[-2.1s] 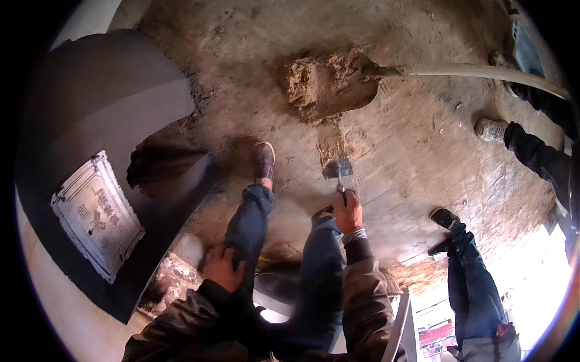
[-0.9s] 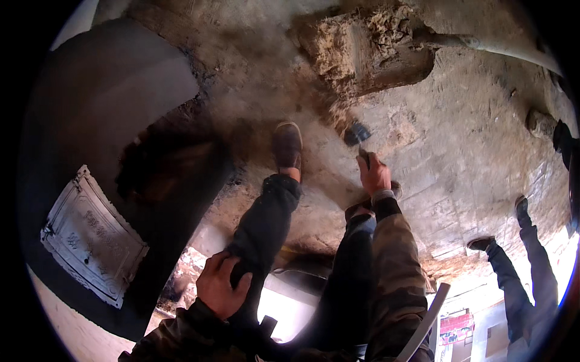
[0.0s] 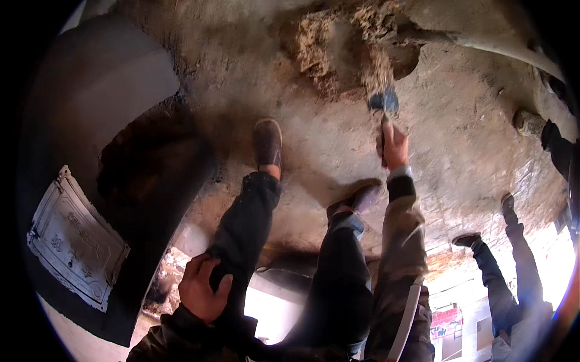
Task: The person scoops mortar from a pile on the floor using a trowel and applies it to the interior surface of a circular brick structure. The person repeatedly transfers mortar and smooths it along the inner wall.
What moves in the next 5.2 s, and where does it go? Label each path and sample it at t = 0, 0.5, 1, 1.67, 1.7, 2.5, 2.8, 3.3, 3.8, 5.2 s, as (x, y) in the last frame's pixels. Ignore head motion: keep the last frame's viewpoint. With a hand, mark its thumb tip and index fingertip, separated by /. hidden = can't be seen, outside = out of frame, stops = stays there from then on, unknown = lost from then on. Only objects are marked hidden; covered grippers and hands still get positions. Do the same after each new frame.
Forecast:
metal trowel with dark handle: (382, 96) (396, 109) (391, 98) (300, 95) (291, 90) (303, 68) (316, 63) (336, 69) (357, 83) (350, 72)
left hand: (225, 279)/(215, 262) (232, 281)/(221, 264) (230, 280)/(219, 264) (232, 272)/(222, 258) (231, 271)/(221, 257) (220, 271)/(209, 256) (220, 272)/(209, 257) (221, 273)/(211, 259) (222, 272)/(213, 257) (218, 264)/(209, 251)
right hand: (387, 121)/(381, 138) (393, 142)/(385, 147) (395, 127)/(400, 116) (302, 135)/(312, 130) (295, 129)/(305, 124) (284, 90)/(295, 96) (300, 90)/(310, 101) (311, 94)/(317, 99) (333, 104)/(327, 119) (346, 92)/(326, 106)

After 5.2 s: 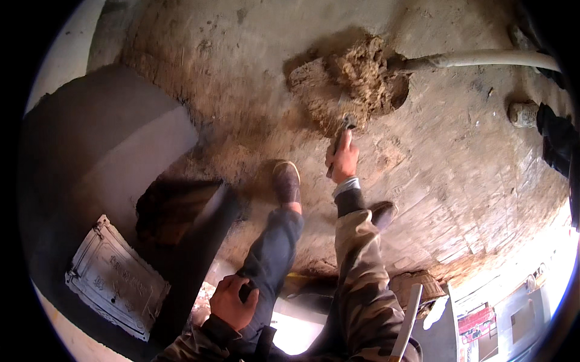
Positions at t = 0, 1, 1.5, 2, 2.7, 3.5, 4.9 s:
metal trowel with dark handle: (350, 110) (361, 98) (413, 164) hidden (78, 296) (132, 273) (113, 295)
left hand: (256, 293)/(247, 282) (261, 293)/(251, 283) (280, 292)/(270, 283) outside/(266, 352) (143, 324)/(140, 324) stops
right hand: (349, 130)/(334, 145) (363, 118)/(345, 132) (405, 210)/(398, 212) unknown

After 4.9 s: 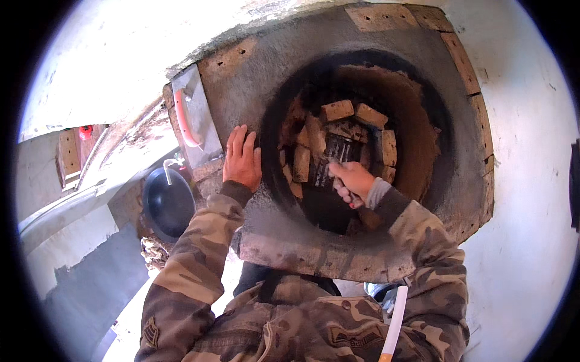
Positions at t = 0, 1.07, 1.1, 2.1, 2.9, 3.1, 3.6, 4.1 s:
metal trowel with dark handle: (321, 150) (290, 151) (297, 149) (317, 153) (300, 136) (300, 144) (313, 132) (301, 143)
right hand: (332, 166)/(333, 181) (302, 182)/(310, 186) (307, 185)/(316, 189) (332, 183)/(343, 187) (301, 146)/(309, 151) (302, 161)/(309, 168) (309, 136)/(313, 140) (292, 157)/(300, 159)

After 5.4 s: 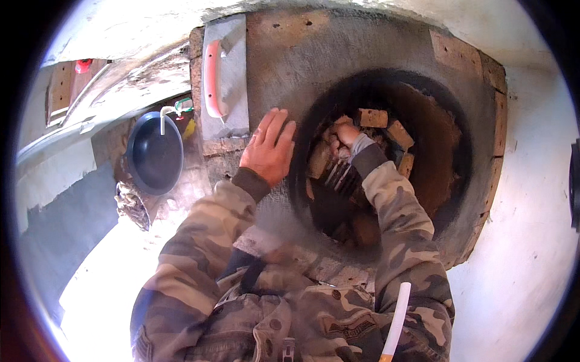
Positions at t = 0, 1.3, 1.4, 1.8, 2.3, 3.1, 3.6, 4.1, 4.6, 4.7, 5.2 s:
metal trowel with dark handle: (337, 127) (339, 151) (333, 151) (336, 161) (340, 178) (350, 172) (321, 173) (332, 166) (320, 153) (323, 155) (339, 168)
right hand: (331, 131)/(329, 139) (344, 172)/(353, 178) (340, 175)/(347, 179) (345, 196)/(349, 195) (354, 212)/(359, 212) (367, 209)/(372, 209) (337, 207)/(342, 200) (342, 193)/(350, 202) (313, 163)/(323, 170) (321, 170)/(329, 176) (350, 199)/(362, 208)

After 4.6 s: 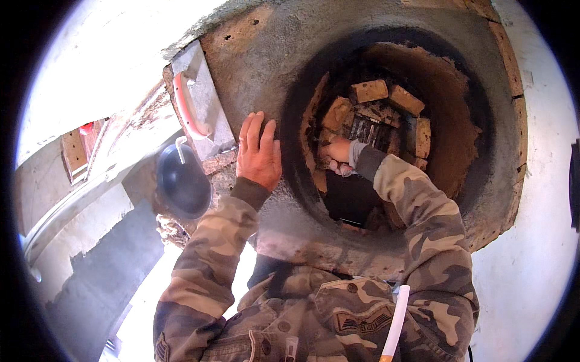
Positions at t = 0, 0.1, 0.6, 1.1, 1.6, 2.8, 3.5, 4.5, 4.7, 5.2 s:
metal trowel with dark handle: (322, 144) (324, 145) (338, 154) (317, 130) (321, 124) (326, 109) (321, 122) (318, 130) (321, 109) (346, 92)
right hand: (318, 156)/(329, 160) (327, 161)/(336, 165) (359, 183)/(374, 190) (312, 139)/(319, 144) (310, 144)/(317, 146) (324, 121)/(339, 127) (317, 124)/(327, 127) (315, 135)/(322, 143) (314, 119)/(319, 127) (342, 103)/(348, 111)

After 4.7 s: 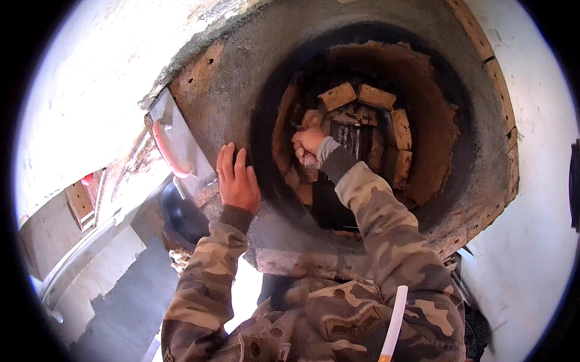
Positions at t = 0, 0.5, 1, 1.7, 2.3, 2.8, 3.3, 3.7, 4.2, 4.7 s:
metal trowel with dark handle: (295, 126) (315, 104) (301, 143) (314, 196) (298, 175) (310, 141) (286, 165) (293, 151) (306, 105) (300, 96)
right hand: (291, 137)/(297, 144) (315, 116)/(322, 122) (317, 172)/(325, 168) (341, 213)/(344, 204) (312, 199)/(318, 198) (317, 155)/(329, 167) (292, 184)/(302, 193) (295, 161)/(304, 165) (314, 119)/(313, 125) (301, 106)/(310, 110)

